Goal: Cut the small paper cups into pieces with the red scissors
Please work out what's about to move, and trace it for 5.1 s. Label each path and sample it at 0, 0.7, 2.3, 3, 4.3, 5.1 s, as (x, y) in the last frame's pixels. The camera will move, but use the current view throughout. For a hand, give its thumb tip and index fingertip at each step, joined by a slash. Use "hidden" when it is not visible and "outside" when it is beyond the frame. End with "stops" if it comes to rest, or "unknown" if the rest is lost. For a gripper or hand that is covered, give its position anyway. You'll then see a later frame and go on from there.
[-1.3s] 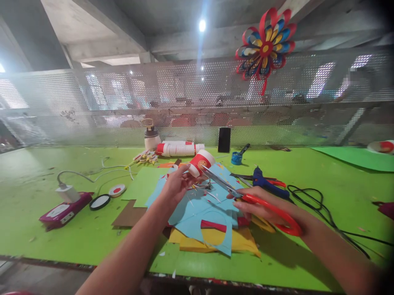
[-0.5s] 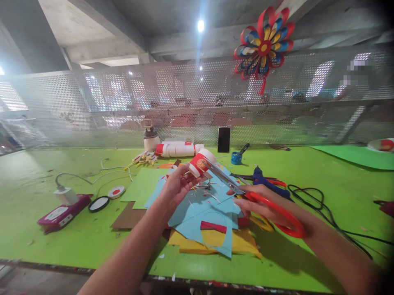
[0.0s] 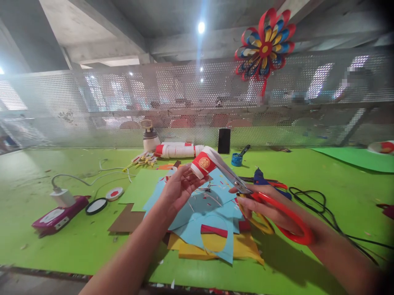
red-handled scissors: (252, 196) (264, 199) (246, 205) stops
red and white paper cup: (204, 163) (212, 161) (198, 157) (200, 159) (209, 166) (209, 167)
left hand: (191, 165)/(196, 165) (198, 165)/(206, 167) (194, 163)/(189, 152) (199, 165)/(191, 154) (206, 173)/(200, 160) (206, 173)/(205, 170)
right hand: (240, 200)/(235, 203) (253, 207)/(241, 191) (235, 211)/(230, 210) (229, 208)/(225, 204) stops

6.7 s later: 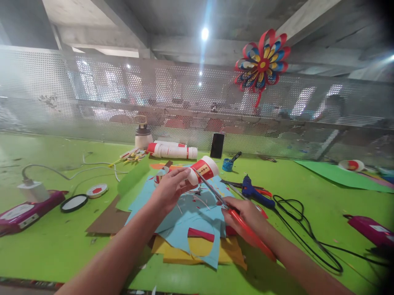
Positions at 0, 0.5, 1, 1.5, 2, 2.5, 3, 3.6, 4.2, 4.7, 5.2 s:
left hand: (194, 171)/(194, 171) (193, 172)/(194, 172) (191, 173)/(194, 174) (196, 174)/(192, 171) (195, 173)/(193, 171) (198, 175)/(192, 170) (194, 172)/(190, 168) (197, 176)/(192, 170) (199, 179)/(191, 170) (196, 176)/(193, 168) (198, 178)/(198, 171)

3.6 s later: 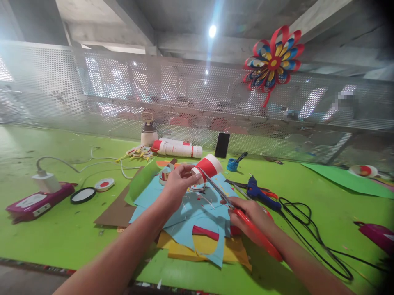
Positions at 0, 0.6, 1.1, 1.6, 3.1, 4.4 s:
red and white paper cup: (206, 169) (206, 169) (205, 170) (207, 170) (202, 170) (201, 180)
right hand: (232, 216)/(225, 216) (232, 216)/(224, 215) (233, 217)/(223, 214) (233, 217)/(227, 217) (232, 217)/(221, 211) (234, 212)/(224, 195)

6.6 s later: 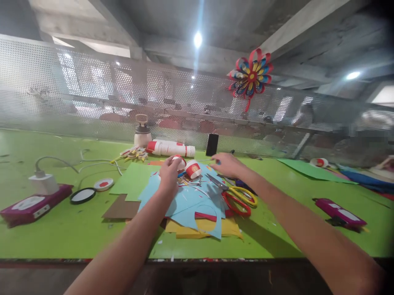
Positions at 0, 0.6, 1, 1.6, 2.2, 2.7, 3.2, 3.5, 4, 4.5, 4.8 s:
red-handled scissors: (227, 189) (227, 189) (227, 189) (227, 189) (230, 190) (239, 184) (238, 180) (238, 177) (236, 180) stops
red and white paper cup: (179, 163) (186, 164) (207, 180) (206, 177) (204, 181) (199, 171) (200, 165) stops
red and white paper cup rim section: (193, 171) (204, 151) (204, 151) (186, 155) stops
left hand: (182, 158)/(180, 158) (188, 158)/(186, 159) (213, 184)/(211, 175) (210, 180)/(207, 169) (209, 178)/(206, 171) (203, 168)/(199, 160) (205, 163)/(200, 156) (206, 164)/(204, 160) (204, 162)/(202, 158) (207, 164)/(207, 164) (206, 164)/(202, 157)
right hand: (211, 166)/(211, 161) (203, 154)/(205, 152) (202, 155)/(204, 153) (192, 156)/(192, 153) (234, 202)/(230, 191) (231, 187)/(230, 184) unknown

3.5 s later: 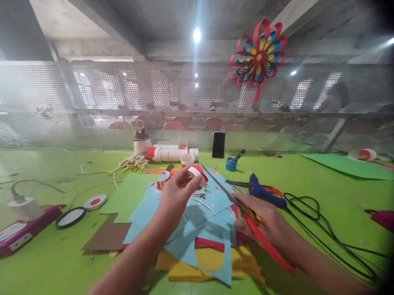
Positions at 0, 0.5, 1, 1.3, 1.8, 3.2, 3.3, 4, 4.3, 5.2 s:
red-handled scissors: (243, 212) (240, 217) (237, 220) (235, 223) (233, 228) (236, 230) (237, 230) (241, 233) (239, 235) (241, 232)
right hand: (234, 220)/(228, 200) (232, 222)/(229, 202) (234, 223)/(227, 206) (234, 223)/(226, 208) (234, 219)/(224, 207) (240, 222)/(227, 218) (240, 223)/(226, 216) (243, 224)/(224, 212) (240, 225)/(225, 218) (237, 222)/(225, 209)

